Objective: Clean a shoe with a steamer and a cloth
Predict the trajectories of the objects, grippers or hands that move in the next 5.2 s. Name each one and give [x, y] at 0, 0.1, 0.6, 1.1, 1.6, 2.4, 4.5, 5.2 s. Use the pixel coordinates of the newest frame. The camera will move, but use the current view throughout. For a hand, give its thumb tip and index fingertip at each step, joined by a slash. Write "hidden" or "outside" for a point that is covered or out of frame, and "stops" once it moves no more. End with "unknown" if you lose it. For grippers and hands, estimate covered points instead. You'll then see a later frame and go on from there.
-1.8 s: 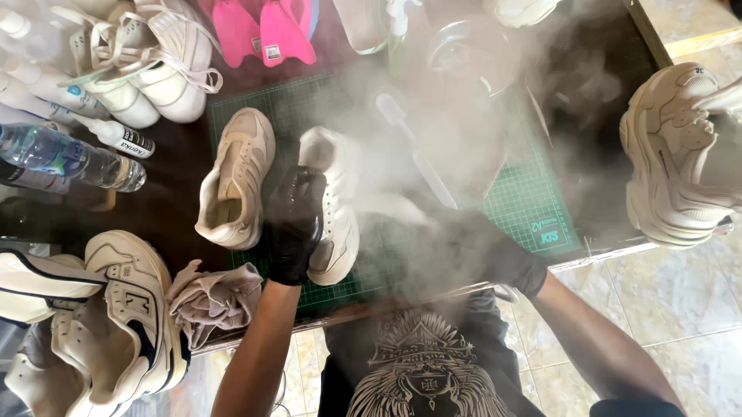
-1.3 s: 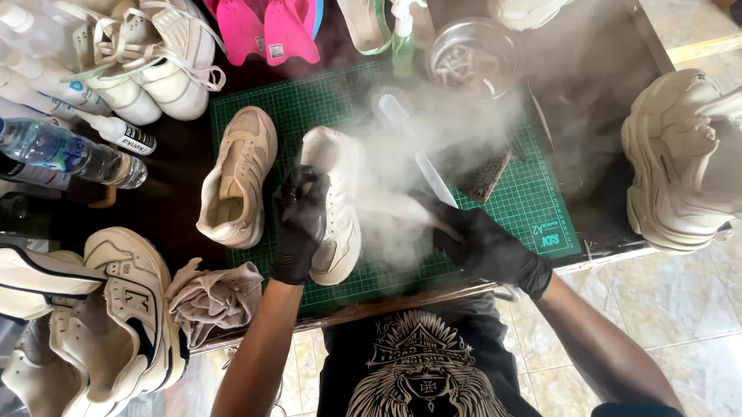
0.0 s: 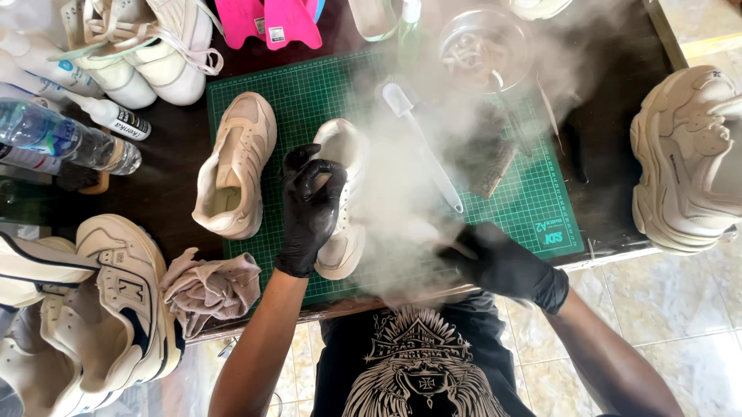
white unlaced sneaker: [343, 199] [344, 198] [345, 200] [342, 199] [338, 201] [338, 186] [357, 189] [357, 189]
steamer nozzle with hose: [427, 235] [427, 233] [413, 257] [414, 242] [409, 255] [421, 185] hidden hidden
pale pinkish-grey cloth: [209, 288] [209, 288] [209, 288] [209, 288] [209, 288] [209, 288] [216, 273] [403, 248]
left hand: [341, 169]/[336, 171] [342, 170]/[337, 172] [342, 171]/[329, 171] [345, 172]/[336, 174] [342, 186]/[316, 156] [312, 236]/[291, 184] [225, 296]/[211, 265] [393, 313]/[386, 288]
right hand: [446, 265]/[420, 250] [447, 274]/[419, 254] [435, 295]/[420, 269] [461, 285]/[452, 274] [452, 272]/[435, 247] [454, 207]/[417, 160] [575, 165]/[572, 128] [422, 267]/[413, 245]

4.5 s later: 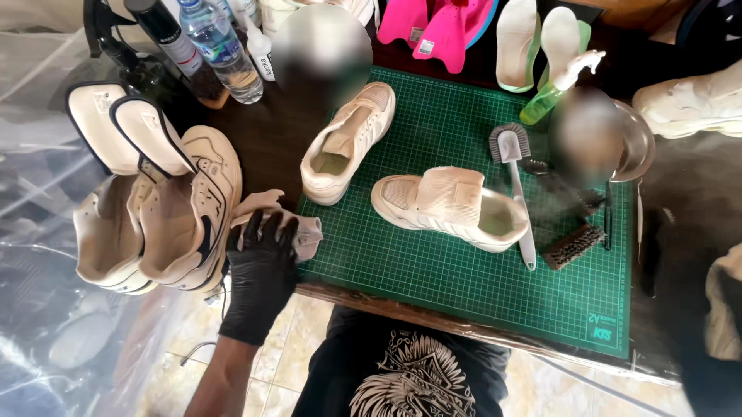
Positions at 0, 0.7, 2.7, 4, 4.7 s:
white unlaced sneaker: [446, 211] [446, 211] [446, 211] [472, 215] [476, 225]
pale pinkish-grey cloth: [278, 227] [475, 279] [574, 270] hidden hidden
left hand: [292, 251]/[294, 218] [474, 330]/[485, 305] [482, 267]/[475, 237] [441, 172]/[464, 179] [459, 183]/[484, 156]
right hand: [675, 273]/[687, 240] [499, 302]/[497, 279] [547, 268]/[556, 256] [494, 195]/[494, 185] [512, 239]/[512, 228]

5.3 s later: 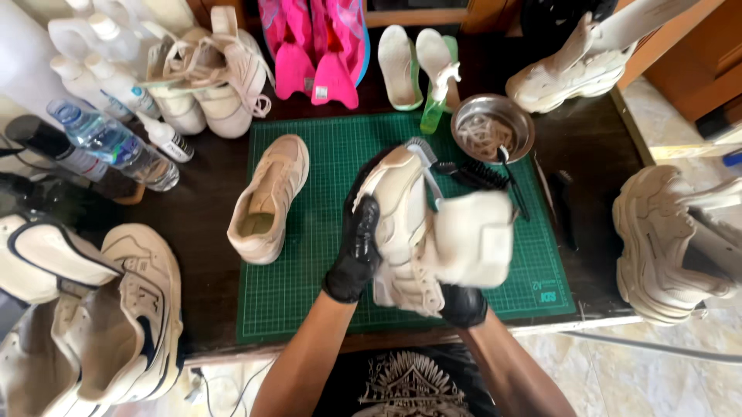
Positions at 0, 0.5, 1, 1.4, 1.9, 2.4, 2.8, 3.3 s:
white unlaced sneaker: [406, 232] [412, 211] [389, 214] [421, 228] [403, 225] [392, 236] [383, 230] [413, 228]
pale pinkish-grey cloth: hidden hidden [432, 265] [433, 273] [434, 282] [434, 290] hidden hidden
left hand: [368, 201]/[367, 172] [397, 196]/[392, 187] [356, 195]/[376, 189] [402, 218]/[392, 182] [396, 213]/[370, 187] [363, 219]/[357, 196] [337, 223]/[337, 194] [412, 201]/[402, 160]
right hand: [420, 255]/[416, 240] [415, 269]/[410, 252] [436, 246]/[428, 216] [406, 249]/[415, 213] [389, 267]/[392, 217] [400, 287]/[389, 229] [426, 238]/[410, 207] [408, 301]/[399, 285]

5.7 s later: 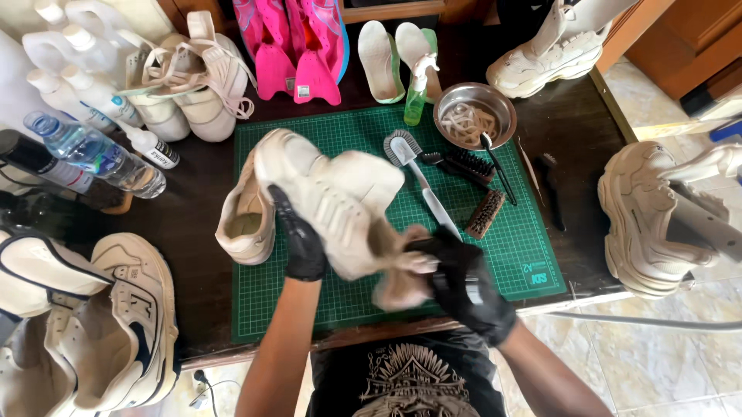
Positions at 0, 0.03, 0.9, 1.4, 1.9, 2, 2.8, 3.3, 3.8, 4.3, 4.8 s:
white unlaced sneaker: [328, 206] [327, 208] [375, 201] [341, 211] [334, 206] [328, 202] [351, 210] [344, 235] [336, 244] [353, 220] [346, 207]
pale pinkish-grey cloth: [405, 273] [427, 277] [416, 195] [389, 212] [377, 210] [369, 208] [393, 241] [377, 220] [394, 187] [401, 186] [379, 229]
left hand: [311, 212]/[301, 189] [306, 210]/[287, 192] [309, 206]/[312, 187] [355, 235]/[332, 204] [343, 225]/[315, 207] [346, 226]/[316, 209] [347, 210]/[349, 209] [376, 248]/[379, 227] [387, 236]/[374, 217] [374, 235]/[365, 215] [360, 226]/[347, 204]
right hand: [417, 256]/[407, 239] [439, 252]/[429, 242] [396, 226]/[429, 191] [360, 247]/[385, 203] [370, 232]/[365, 203] [373, 225]/[365, 200] [394, 212]/[396, 196] [399, 196]/[383, 163] [400, 188]/[372, 172] [401, 244]/[373, 218] [404, 235]/[361, 218]

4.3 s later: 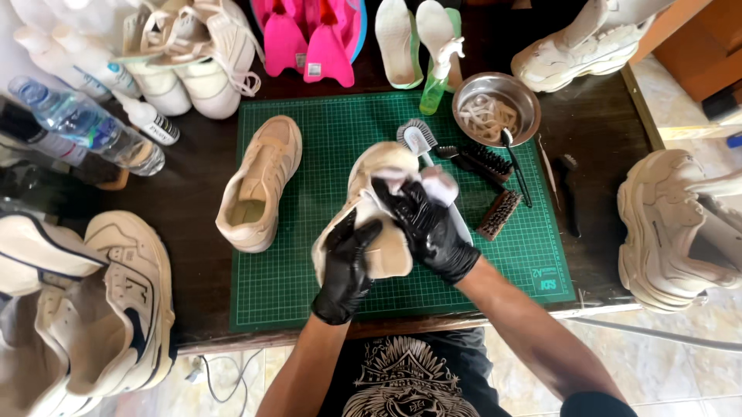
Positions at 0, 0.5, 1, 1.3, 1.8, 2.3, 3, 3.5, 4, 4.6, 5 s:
white unlaced sneaker: [364, 217] [360, 206] [365, 242] [362, 228] [360, 234] [359, 225] [362, 222] [363, 228] [366, 231] [361, 227] [360, 236]
pale pinkish-grey cloth: [417, 185] [395, 233] [406, 229] [396, 219] [368, 214] [397, 249] [440, 189] [367, 135] [364, 124] [384, 247] [410, 221]
left hand: [385, 234]/[376, 213] [373, 226]/[361, 202] [389, 222]/[382, 211] [396, 242]/[370, 210] [374, 261]/[360, 224] [341, 224]/[367, 219] [400, 162]/[406, 157] [357, 136]/[386, 149] [382, 185]/[369, 151] [346, 221]/[336, 209] [292, 189]/[316, 171]
right hand: [414, 246]/[386, 217] [423, 244]/[375, 219] [388, 187]/[395, 164] [381, 197]/[379, 168] [366, 210]/[360, 184] [391, 226]/[375, 212] [434, 189]/[441, 174] [371, 125]/[370, 141] [376, 138]/[381, 116] [365, 232]/[375, 208] [398, 211]/[399, 196]

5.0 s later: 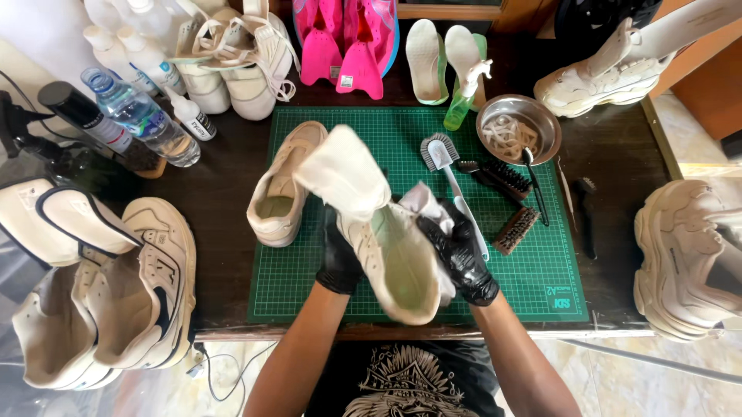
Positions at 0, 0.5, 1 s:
white unlaced sneaker: [380, 237] [369, 209] [399, 209]
pale pinkish-grey cloth: [431, 226] [427, 244] [428, 273]
left hand: [318, 189]/[341, 174] [354, 230]/[342, 201] [380, 191]/[370, 149]
right hand: [420, 215]/[422, 201] [428, 253]/[429, 231] [408, 227]/[407, 220]

